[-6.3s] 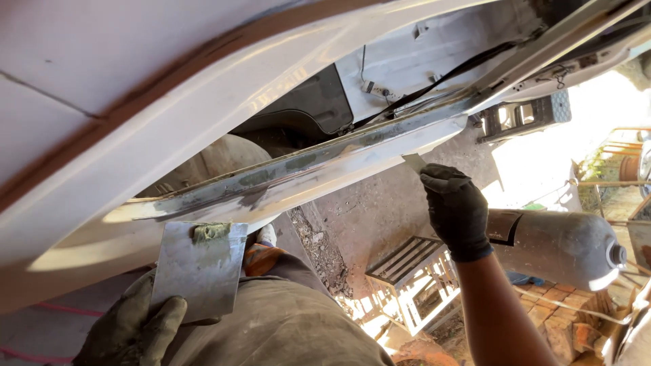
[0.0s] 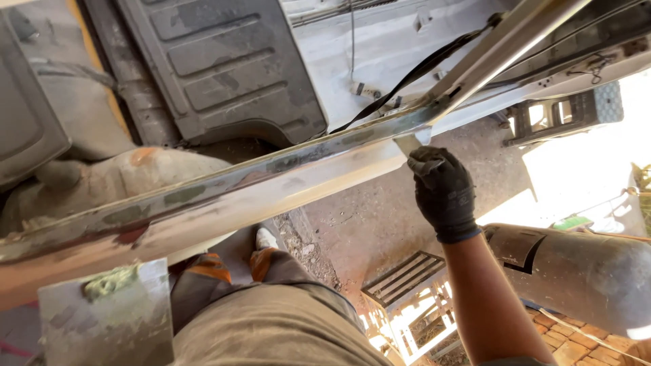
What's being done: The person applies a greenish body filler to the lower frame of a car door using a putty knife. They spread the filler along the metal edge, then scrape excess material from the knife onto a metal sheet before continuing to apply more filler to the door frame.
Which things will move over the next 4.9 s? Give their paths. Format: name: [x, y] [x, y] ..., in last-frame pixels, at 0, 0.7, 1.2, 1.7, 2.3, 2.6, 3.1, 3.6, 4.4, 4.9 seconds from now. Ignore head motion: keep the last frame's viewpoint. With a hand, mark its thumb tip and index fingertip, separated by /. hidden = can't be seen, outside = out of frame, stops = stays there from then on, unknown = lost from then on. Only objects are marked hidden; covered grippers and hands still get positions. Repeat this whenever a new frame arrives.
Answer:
small metal putty knife: [412, 150] [343, 160] [343, 170] [336, 161] [350, 185] [336, 196] [255, 241] [85, 261] [112, 248] [109, 241]
square metal sheet with green filler: hidden hidden [116, 321] [112, 315] [102, 324] [113, 325] outside outside outside outside
right hand: [416, 167]/[408, 162] [353, 173]/[339, 173] [359, 188]/[338, 184] [351, 185]/[329, 174] [367, 193]/[370, 184] [353, 207]/[361, 158] [270, 255]/[263, 213] [109, 274]/[84, 271] [131, 277]/[105, 261] [127, 274]/[100, 259]

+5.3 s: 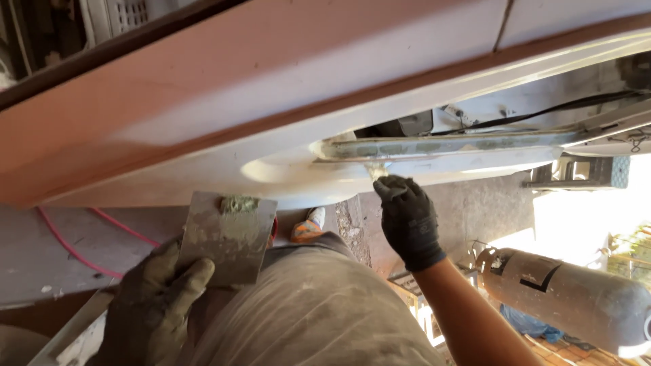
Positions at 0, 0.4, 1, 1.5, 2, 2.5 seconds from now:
small metal putty knife: [381, 178] [372, 170] [371, 177] [370, 162] [395, 161] [391, 180]
left hand: [204, 266]/[208, 238] [208, 267]/[210, 241] [203, 269]/[193, 241] [209, 264]/[207, 242] [213, 281]/[210, 251] [215, 264]/[206, 231]
right hand: [394, 198]/[374, 184] [384, 194]/[363, 180] [379, 190]/[366, 187] [373, 187]/[359, 173] [404, 178]/[386, 164] [397, 193]/[386, 189]

